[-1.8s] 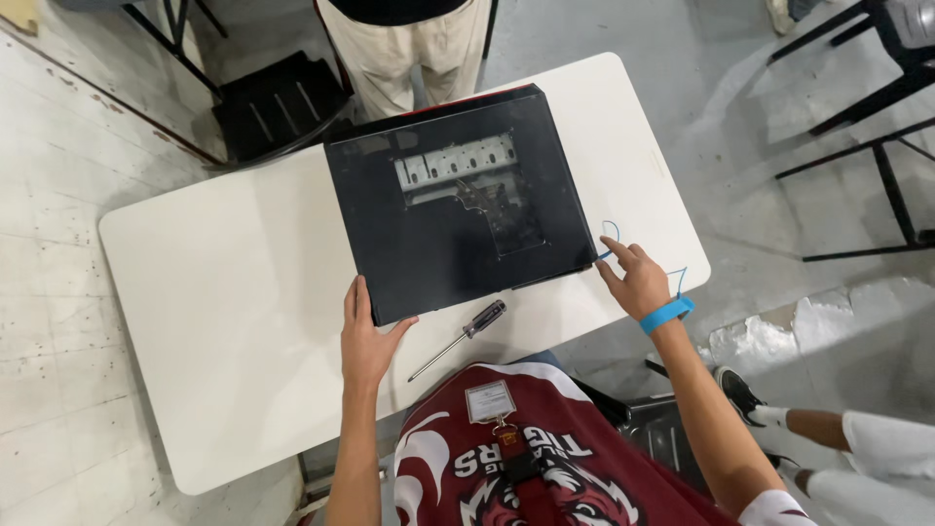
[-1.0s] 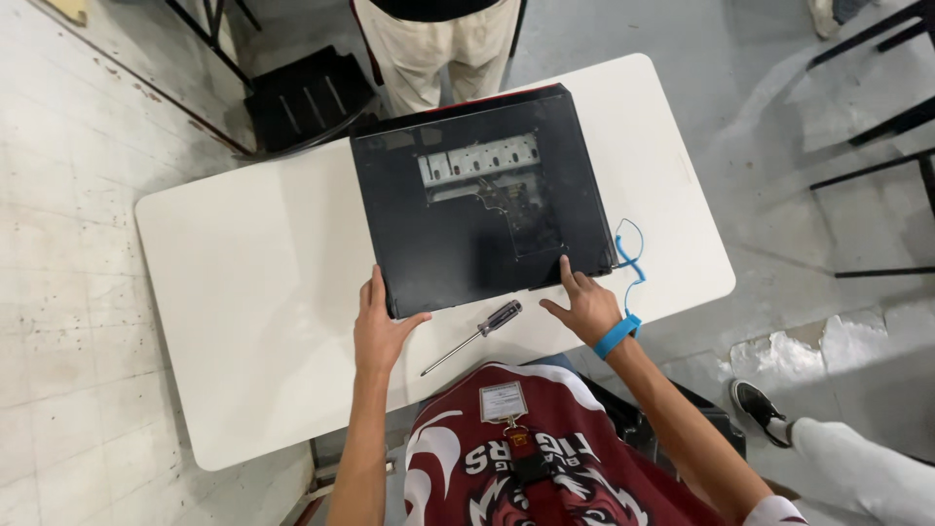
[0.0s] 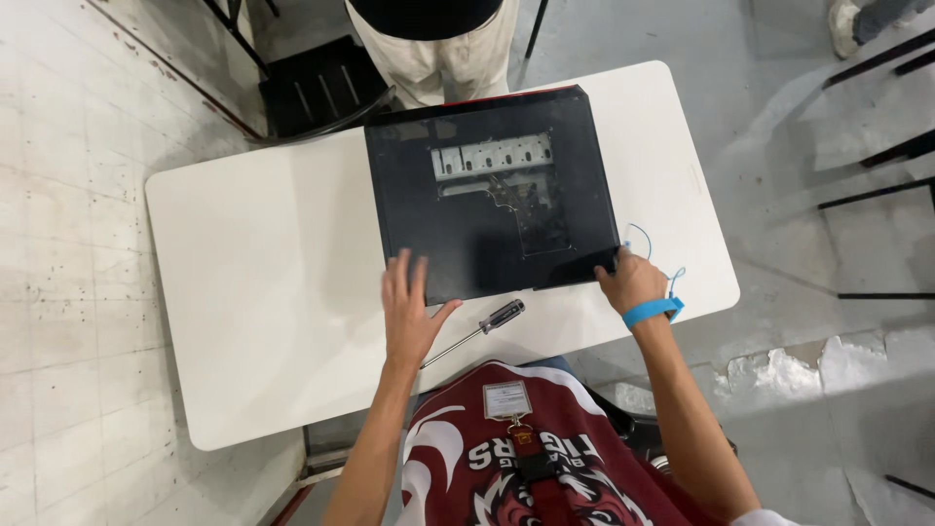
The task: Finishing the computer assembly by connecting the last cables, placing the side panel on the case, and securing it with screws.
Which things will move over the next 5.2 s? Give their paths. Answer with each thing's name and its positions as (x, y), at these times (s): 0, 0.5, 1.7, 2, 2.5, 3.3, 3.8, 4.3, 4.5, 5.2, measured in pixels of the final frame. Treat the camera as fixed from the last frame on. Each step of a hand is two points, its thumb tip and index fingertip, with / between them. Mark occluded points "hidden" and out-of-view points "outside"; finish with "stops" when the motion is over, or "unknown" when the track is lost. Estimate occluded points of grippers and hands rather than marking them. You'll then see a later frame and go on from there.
left hand: (463, 300)/(424, 258) (428, 311)/(379, 257) (419, 315)/(382, 274) (433, 313)/(399, 269) (441, 300)/(440, 270) (407, 204)/(366, 189) (442, 185)/(404, 149) (379, 134)/(371, 114) (389, 136)/(376, 118) (390, 141)/(380, 121)
right hand: (599, 273)/(618, 259) (531, 293)/(545, 256) (536, 284)/(542, 261) (524, 300)/(530, 261) (508, 290)/(509, 252) (499, 292)/(505, 245) (499, 296)/(508, 251) (489, 302)/(505, 254) (468, 313)/(473, 260) (434, 312)/(439, 252)

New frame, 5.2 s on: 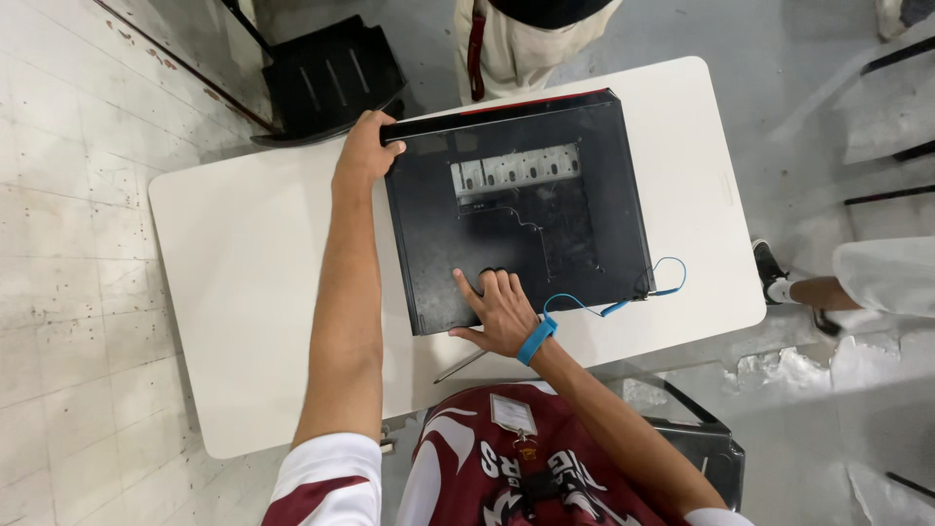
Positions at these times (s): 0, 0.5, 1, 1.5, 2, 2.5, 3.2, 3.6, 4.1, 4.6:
left hand: (403, 146)/(393, 124) (402, 147)/(391, 124) (397, 140)/(390, 118) (399, 144)/(382, 118) (391, 255)/(394, 242) (392, 253)/(396, 238) (393, 256)/(394, 240) (393, 273)/(397, 254) (443, 338)/(404, 290) (426, 331)/(403, 295)
right hand: (449, 334)/(454, 272) (448, 334)/(453, 283) (419, 334)/(419, 287) (419, 334)/(424, 294) (421, 333)/(419, 295) (428, 337)/(421, 300) (423, 329)/(422, 294) (425, 325)/(422, 291) (454, 324)/(445, 283) (453, 328)/(446, 273)

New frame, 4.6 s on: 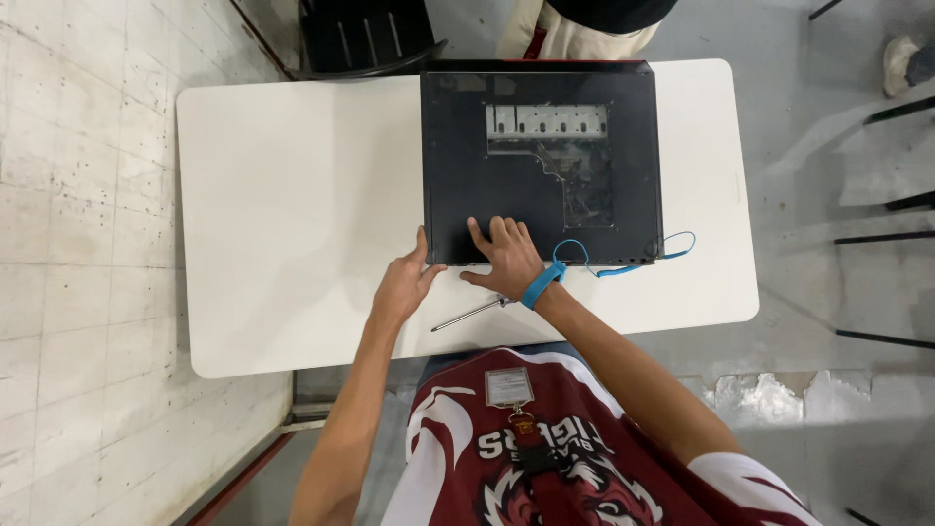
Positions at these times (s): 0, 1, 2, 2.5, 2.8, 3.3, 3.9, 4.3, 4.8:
left hand: (442, 267)/(423, 231) (419, 202)/(427, 190) (501, 268)/(488, 285) (448, 262)/(419, 209) (443, 248)/(416, 208) (435, 248)/(414, 218) (528, 251)/(540, 225) (535, 253)/(541, 236) (536, 259)/(521, 177)
right hand: (465, 274)/(467, 218) (443, 269)/(469, 224) (656, 144)/(652, 188) (658, 155)/(650, 178) (653, 156)/(644, 181) (650, 149)/(635, 191) (652, 262)/(656, 263) (647, 263)/(656, 269) (640, 182)/(648, 203)

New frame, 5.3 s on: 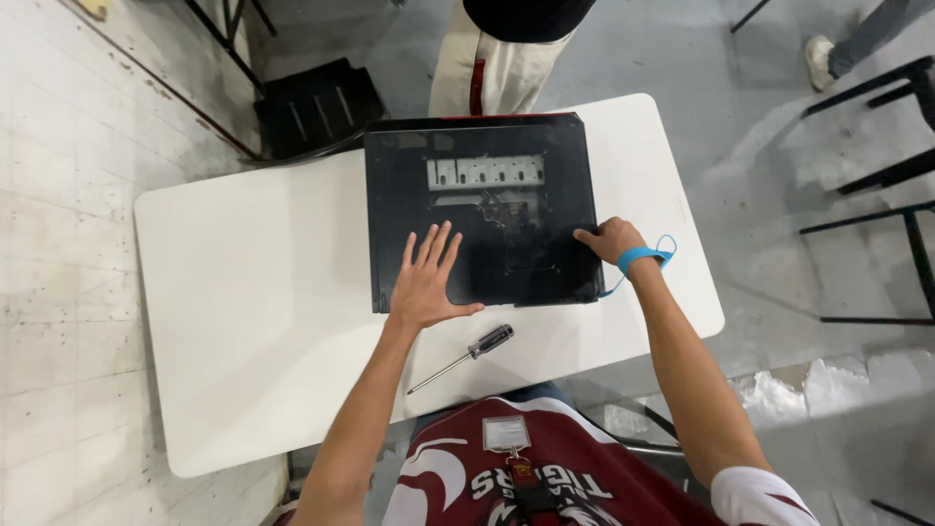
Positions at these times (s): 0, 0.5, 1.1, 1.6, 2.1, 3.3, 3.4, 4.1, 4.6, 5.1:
left hand: (485, 310)/(462, 235) (466, 263)/(439, 224) (427, 186)/(378, 113) (425, 188)/(385, 123) (431, 153)/(403, 124) (413, 309)/(374, 271) (416, 312)/(379, 276) (403, 316)/(375, 287) (388, 323)/(371, 286) (386, 325)/(375, 293)
right hand: (573, 237)/(596, 247) (576, 229)/(591, 242) (582, 233)/(591, 252) (582, 233)/(593, 252) (579, 230)/(587, 251) (561, 228)/(571, 198) (500, 268)/(501, 241) (409, 320)/(403, 274) stops

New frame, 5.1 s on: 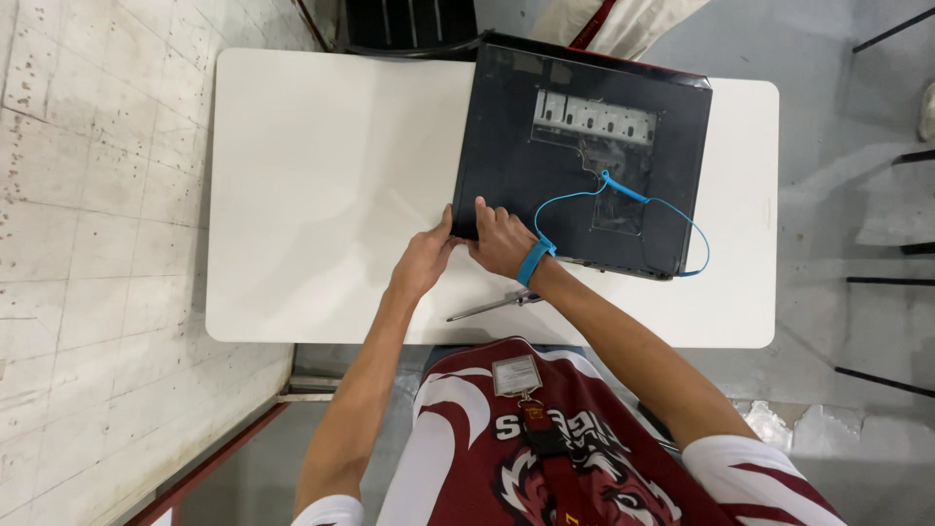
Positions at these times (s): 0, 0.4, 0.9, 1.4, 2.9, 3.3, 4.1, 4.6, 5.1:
small screw: hidden hidden hidden hidden hidden (461, 266) (484, 239) stops
left hand: (453, 242)/(450, 207) (454, 243)/(450, 208) (448, 273)/(454, 265) (454, 316)/(453, 311) (459, 297)/(458, 288) (464, 268)/(458, 261) (481, 242)/(477, 236) stops
right hand: (470, 240)/(475, 196) (467, 242)/(475, 199) (526, 259)/(504, 248) (537, 318)/(532, 321) (531, 240)/(534, 202) (510, 246)/(514, 197) (494, 239)/(513, 197) stops

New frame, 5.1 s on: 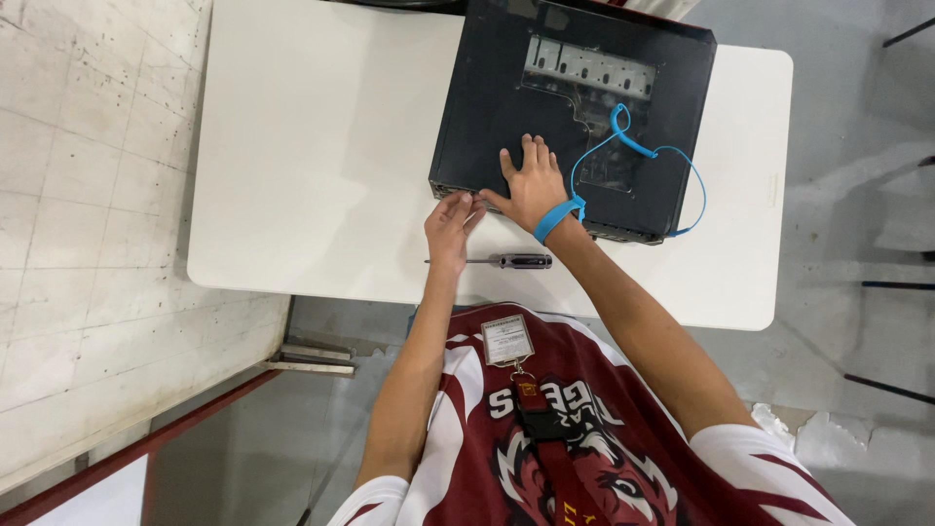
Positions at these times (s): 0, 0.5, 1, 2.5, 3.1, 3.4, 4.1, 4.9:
screwdriver with dark handle: (488, 262) (488, 262) (488, 262) (488, 262) (481, 265) (510, 272) (499, 260) (489, 260)
right hand: (480, 194)/(504, 153) (481, 195)/(503, 154) (484, 196)/(505, 154) (492, 200)/(503, 155) (506, 282)/(509, 263) (522, 298)/(529, 292) (501, 287)/(506, 288) (490, 287)/(487, 290)

